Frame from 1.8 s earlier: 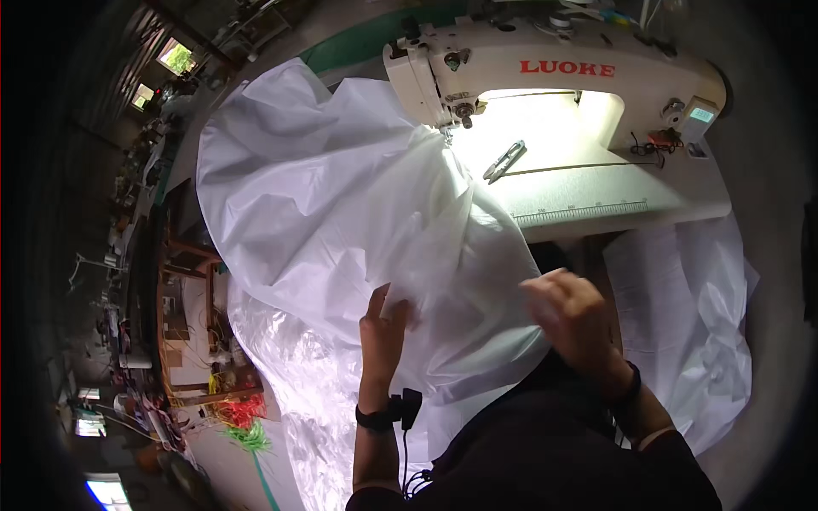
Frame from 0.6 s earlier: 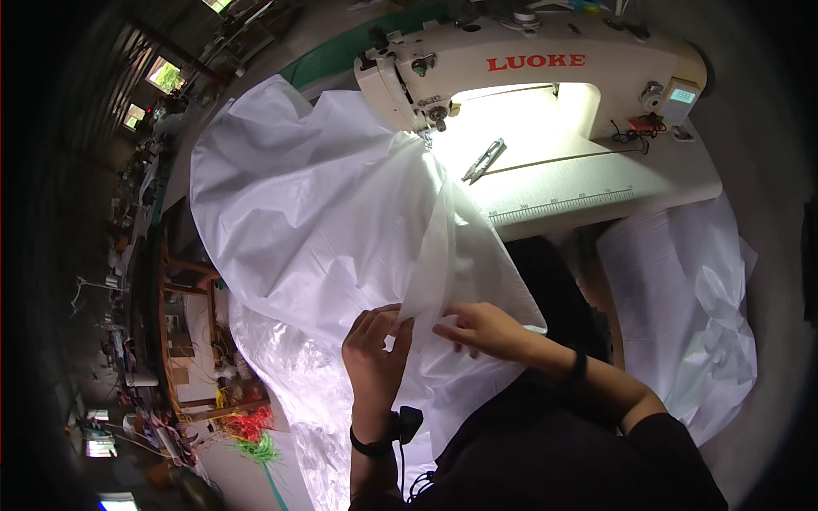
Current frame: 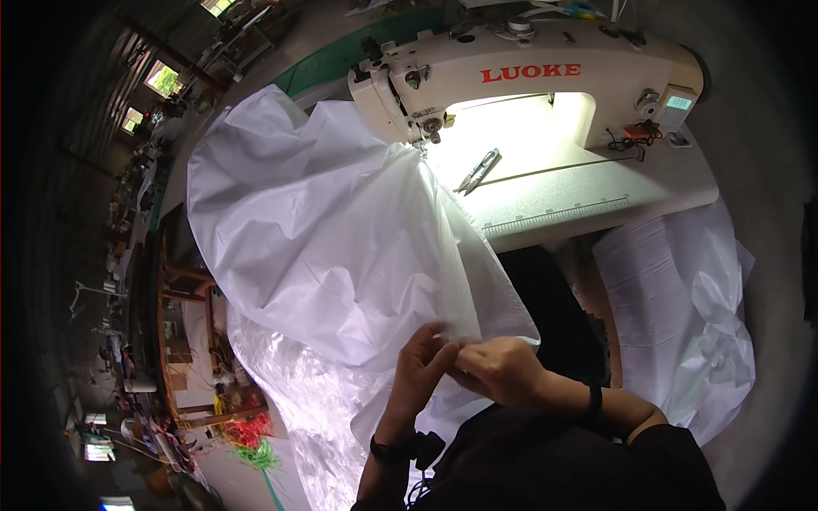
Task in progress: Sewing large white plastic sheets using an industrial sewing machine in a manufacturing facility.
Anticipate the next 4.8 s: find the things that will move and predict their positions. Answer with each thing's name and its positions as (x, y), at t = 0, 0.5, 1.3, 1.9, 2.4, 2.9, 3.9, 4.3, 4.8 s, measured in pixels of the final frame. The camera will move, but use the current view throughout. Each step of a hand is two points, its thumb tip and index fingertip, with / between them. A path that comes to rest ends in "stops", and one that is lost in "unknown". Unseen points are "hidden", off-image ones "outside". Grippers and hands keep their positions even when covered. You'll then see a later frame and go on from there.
large white plastic sheet with clear liner: (348, 249) (336, 255) (352, 253) (332, 247) (327, 238) (324, 241) stops
left hand: (450, 345)/(455, 335) (481, 348)/(479, 341) (404, 355)/(389, 352) (312, 353)/(303, 347) (302, 301)/(291, 292) (286, 246)/(273, 240) (414, 201)/(412, 197) (446, 234)/(449, 225) (449, 223)/(443, 226)
right hand: (457, 377)/(465, 368) (490, 385)/(505, 380) (502, 280)/(484, 246) (463, 277)/(456, 241) (449, 228)/(440, 198) (435, 212)/(430, 189) (451, 220)/(450, 203) (441, 197)/(453, 188) (449, 196)/(451, 194)

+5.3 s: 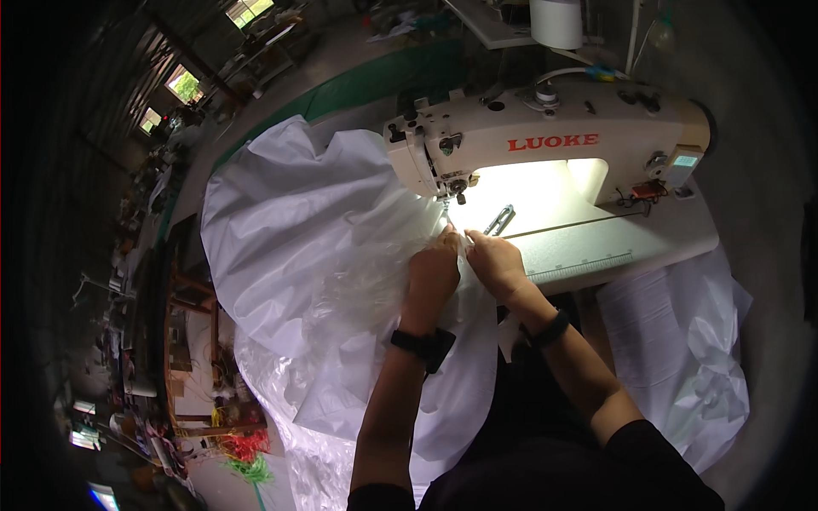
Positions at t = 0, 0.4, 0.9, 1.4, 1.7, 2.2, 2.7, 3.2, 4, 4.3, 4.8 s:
large white plastic sheet with clear liner: (343, 278) (345, 276) (345, 276) (344, 280) (345, 281) (333, 284) (356, 300) (290, 244) (302, 250) (325, 285) (350, 303)
left hand: (451, 249)/(452, 234) (454, 255)/(460, 241) (451, 252)/(456, 238) (442, 235)/(450, 224) (441, 236)/(452, 224) (450, 246)/(453, 228) (397, 366)/(388, 348) (322, 260)/(307, 231) (383, 370)/(364, 336) (298, 349)/(261, 327) (281, 390)/(278, 386)
right hand: (471, 245)/(472, 236) (474, 248)/(470, 241) (467, 254)/(465, 243) (457, 234)/(461, 233) (478, 186)/(476, 200) (507, 268)/(512, 276) (528, 344)/(511, 344) (410, 332)/(392, 315) (401, 358)/(392, 345) (496, 352)/(485, 344) (594, 350)/(579, 345)

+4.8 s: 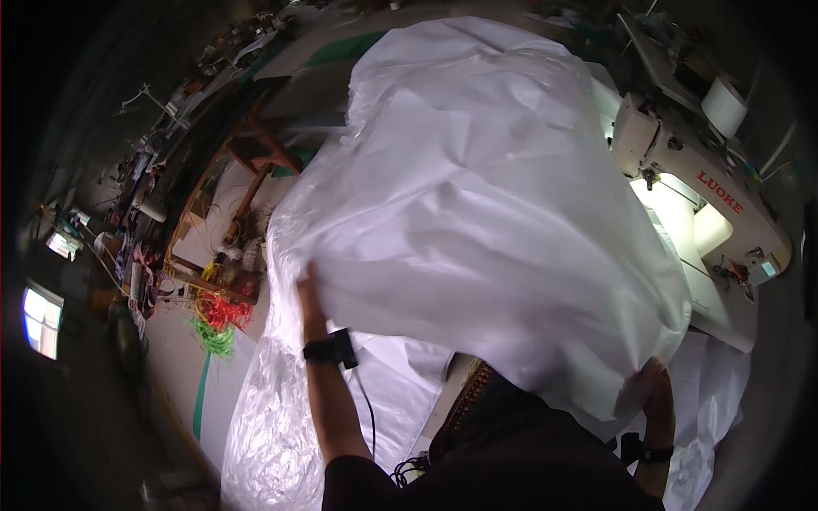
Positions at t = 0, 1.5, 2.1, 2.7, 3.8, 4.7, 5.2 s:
large white plastic sheet with clear liner: (479, 217) (483, 190) (485, 199) (516, 203) (520, 209) (519, 209) (528, 209)
left hand: (328, 270)/(323, 265) (371, 174)/(349, 152) (187, 279)/(182, 264) (470, 208)/(468, 215) (582, 391)/(578, 382) (566, 392)/(578, 367) (558, 369)/(562, 357)
right hand: (654, 372)/(642, 363) (601, 353)/(600, 348) (583, 366)/(576, 355) (575, 374)/(566, 369) (612, 333)/(613, 316) (604, 328)/(604, 310) (622, 322)/(633, 300)

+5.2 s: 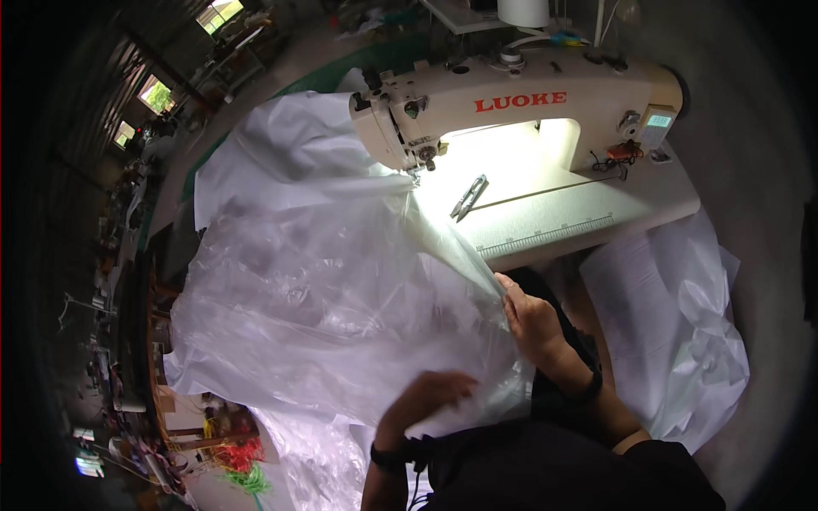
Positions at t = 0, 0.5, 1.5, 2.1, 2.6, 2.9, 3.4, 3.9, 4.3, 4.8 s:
large white plastic sheet with clear liner: (332, 275) (319, 272) (320, 260) (323, 269) (319, 264) (309, 259) (305, 240) stops
left hand: (459, 386)/(463, 368) (393, 373)/(395, 372) (352, 346)/(335, 341) (500, 378)/(497, 373) (384, 390)/(373, 378) (275, 393)/(277, 376) (280, 345)/(288, 333) (440, 313)/(440, 289) (448, 322)/(457, 306) (394, 330)/(402, 315)
right hand: (501, 303)/(499, 274) (470, 330)/(457, 296) (461, 324)/(469, 284) (485, 339)/(480, 318) (477, 352)/(467, 314) (463, 320)/(451, 281) (443, 258)/(444, 240) (471, 300)/(465, 284) (466, 282)/(471, 246) (449, 288)/(465, 246)

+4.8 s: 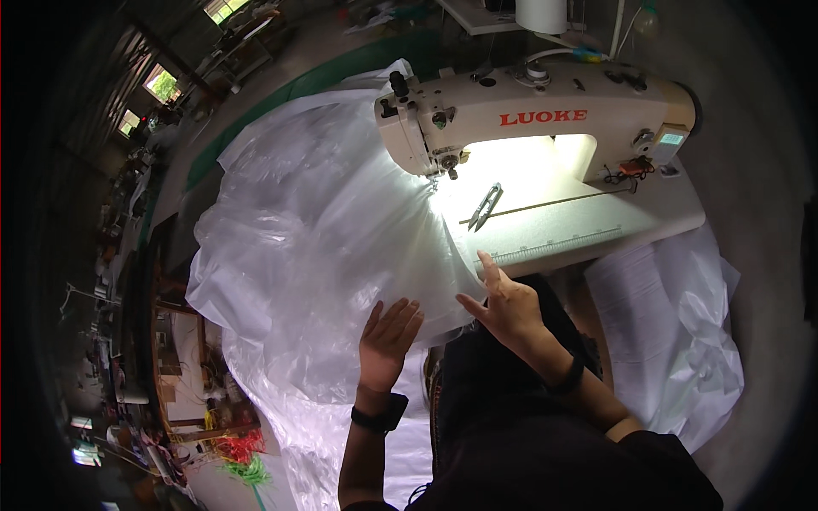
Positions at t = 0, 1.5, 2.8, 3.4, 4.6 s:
large white plastic sheet with clear liner: (326, 243) (300, 230) stops
left hand: (411, 331)/(419, 317) (415, 240)/(429, 224) (435, 216)/(430, 213) (434, 211)/(429, 213) (426, 200)/(428, 197)
right hand: (466, 292)/(483, 252) (473, 223)/(462, 211) (448, 223)/(449, 218) (441, 212)/(447, 209) (454, 209)/(448, 202)

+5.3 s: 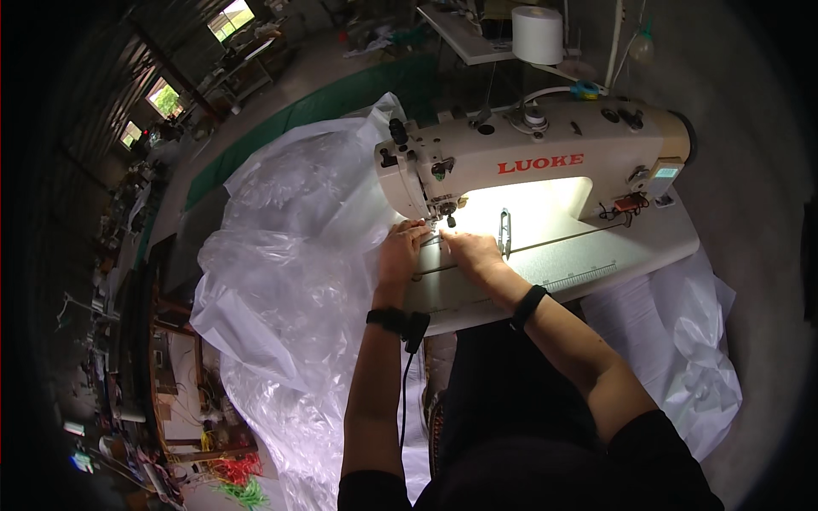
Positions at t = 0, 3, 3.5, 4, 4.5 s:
large white plastic sheet with clear liner: (300, 262) (381, 360) (375, 364) (360, 374) (367, 366)
left hand: (421, 234)/(426, 228) (256, 326)/(234, 299) (323, 305)/(306, 285) (459, 325)/(460, 296) (375, 325)/(359, 296)
right hand: (455, 243)/(443, 231) (497, 420)/(485, 404) (489, 362)/(498, 327) (498, 357)/(497, 324) (486, 356)/(477, 324)

